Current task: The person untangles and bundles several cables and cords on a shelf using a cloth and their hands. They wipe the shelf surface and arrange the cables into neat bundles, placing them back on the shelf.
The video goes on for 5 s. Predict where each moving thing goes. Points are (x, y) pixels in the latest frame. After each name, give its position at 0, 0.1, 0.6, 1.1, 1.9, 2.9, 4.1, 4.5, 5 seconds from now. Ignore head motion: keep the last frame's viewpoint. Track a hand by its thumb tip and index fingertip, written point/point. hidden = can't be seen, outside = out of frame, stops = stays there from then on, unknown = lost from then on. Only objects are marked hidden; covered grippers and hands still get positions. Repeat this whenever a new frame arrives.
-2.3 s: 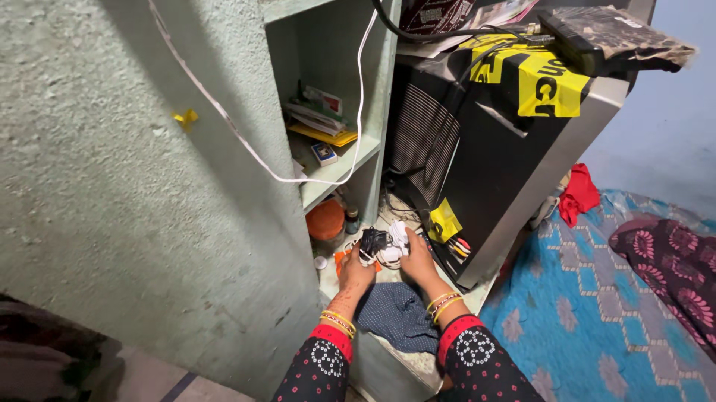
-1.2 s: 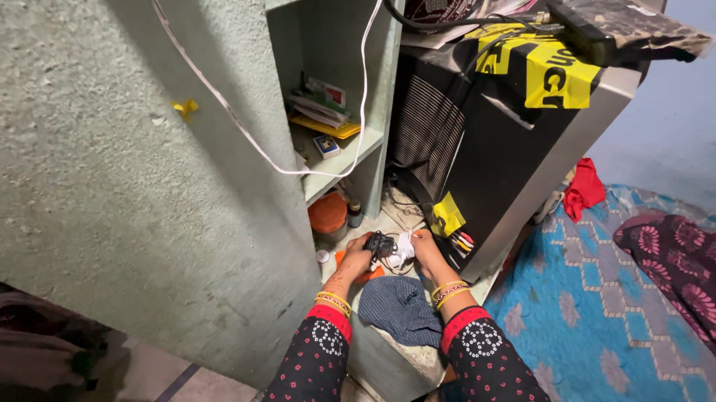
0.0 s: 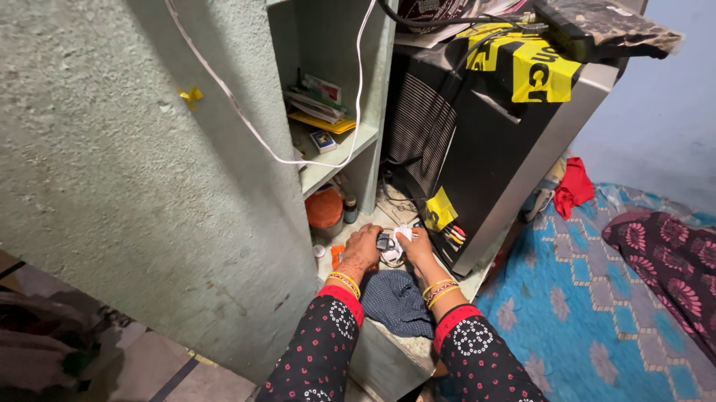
blue patterned cloth: (396, 303) (396, 303) (396, 303) (396, 303) (396, 303) (403, 285) (287, 142) (345, 178) (376, 158)
black charger with bundled cables: (384, 241) (384, 241) (374, 238) (376, 242) (370, 240) (367, 248) stops
white charger with coiled cable: (403, 234) (403, 234) (392, 237) (400, 237) (393, 241) (420, 282) stops
long white adapter cord: (293, 162) (293, 162) (293, 162) (293, 162) (293, 162) (293, 162) (233, 36) (313, 128) (317, 156)
left hand: (377, 247)/(381, 228) (379, 248)/(381, 229) (381, 249)/(366, 228) (385, 253)/(364, 223) (383, 249)/(359, 230) (321, 200)/(303, 182) (237, 116)/(215, 98) (327, 138)/(322, 128) (325, 168)/(350, 162)
right hand: (392, 227)/(406, 220) (393, 228)/(406, 222) (395, 230)/(400, 233) (400, 228)/(395, 233) (401, 230)/(398, 238) (445, 252)/(431, 248) (248, 97)/(236, 20) (343, 185)/(338, 136) (383, 163)/(381, 139)

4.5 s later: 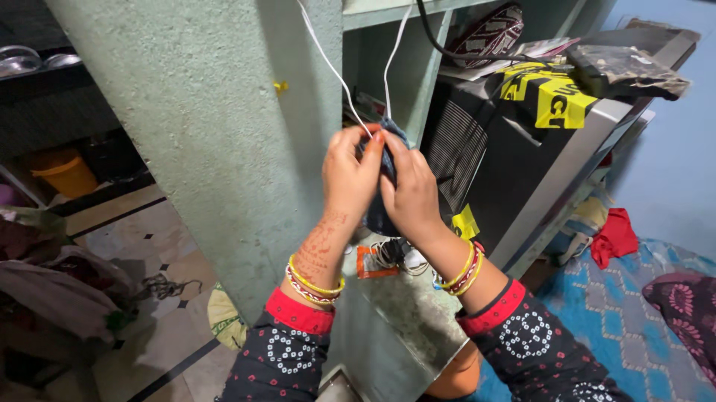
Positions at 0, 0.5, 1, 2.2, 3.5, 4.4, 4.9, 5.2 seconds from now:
blue patterned cloth: (386, 168) (413, 158) (423, 203) (351, 196) stops
white charger with coiled cable: (435, 256) (435, 256) (435, 256) (439, 262) (419, 248) stops
long white adapter cord: (366, 131) (366, 150) (357, 164) (346, 153) stops
left hand: (377, 134)/(375, 128) (374, 150)/(393, 151) (396, 183)/(349, 150) (333, 181)/(336, 169) (332, 183)/(334, 174) stops
right hand: (384, 174)/(387, 132) (419, 163)/(420, 141) (423, 173)/(426, 157) (431, 277)/(444, 259) (421, 251)/(432, 237) (423, 249)/(433, 242) (423, 250)/(430, 248) (430, 246)/(430, 244)

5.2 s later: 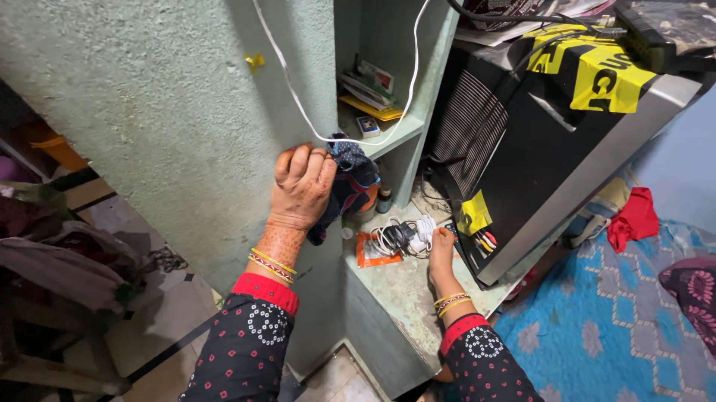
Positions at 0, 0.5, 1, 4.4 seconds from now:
blue patterned cloth: (350, 182) (349, 179) (347, 181) (501, 32)
left hand: (327, 169)/(329, 159) (328, 168)/(329, 158) (326, 168)/(328, 157) outside
right hand: (436, 227)/(437, 225) (423, 232)/(432, 221) (420, 240)/(434, 220) outside

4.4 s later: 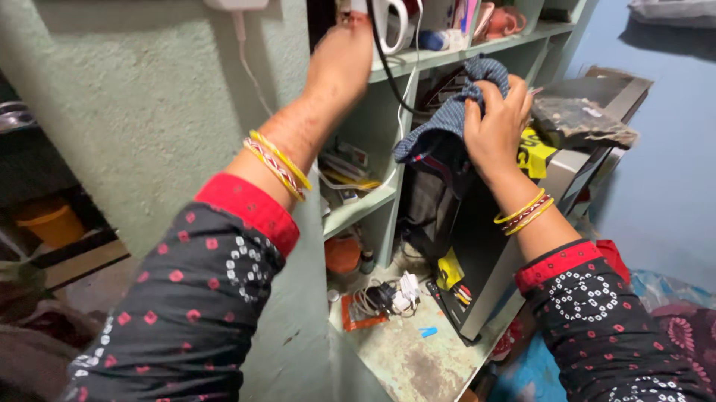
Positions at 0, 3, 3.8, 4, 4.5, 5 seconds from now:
blue patterned cloth: (447, 128) (416, 174) (385, 192) (382, 191) (381, 204) (358, 266)
long white adapter cord: (333, 185) (333, 185) (311, 223) (308, 226) (290, 212) (303, 185)
left hand: (370, 46)/(372, 39) (426, 47)/(434, 21) (362, 203)/(355, 167) (358, 210)/(366, 176) (372, 144)/(366, 144) (413, 46)/(414, 45)
right hand: (468, 104)/(476, 87) (440, 129)/(439, 132) (377, 142)/(370, 142) (383, 151)/(368, 145) (375, 167)/(373, 161) (338, 204)/(344, 189)

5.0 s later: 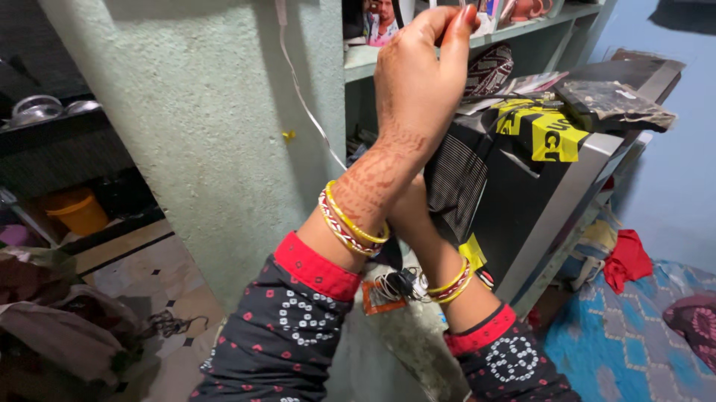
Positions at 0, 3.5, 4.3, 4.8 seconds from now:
blue patterned cloth: (386, 246) (296, 28) (311, 54) (323, 59)
long white adapter cord: (339, 162) (336, 196) stops
left hand: (464, 18)/(462, 19) (236, 51)/outside stops
right hand: (367, 184)/(373, 169) outside (313, 37)/(282, 1) (336, 13)/outside

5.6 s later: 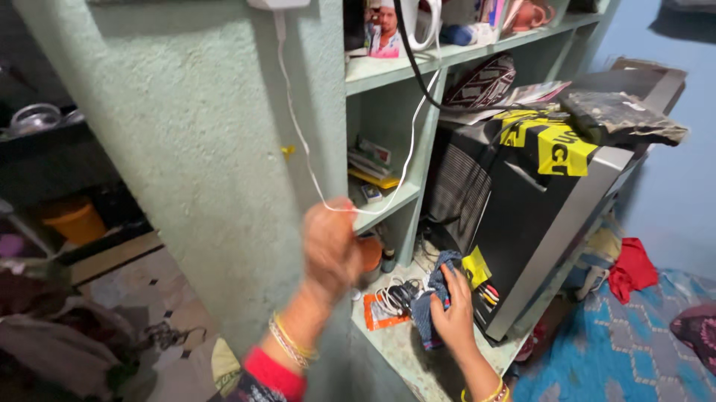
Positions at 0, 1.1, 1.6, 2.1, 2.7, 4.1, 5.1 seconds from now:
blue patterned cloth: (434, 299) (489, 185) (510, 169) (456, 238) (429, 255) (509, 163) (466, 108)
thick black power cable: (432, 102) (432, 102) (432, 102) (432, 102) (432, 102) (432, 102) (442, 74)
left hand: (349, 231)/(352, 213) (483, 164)/(472, 160) (513, 136)/(503, 148) (456, 221)/(453, 228) (424, 240)/(424, 242) (437, 122)/(418, 99) (458, 30)/(449, 31)
right hand: (437, 294)/(445, 266) (587, 110)/(619, 111) (584, 118)/(617, 122) (586, 120)/(613, 121) (585, 119)/(614, 118) (523, 131)/(524, 107) (461, 109)/(473, 71)

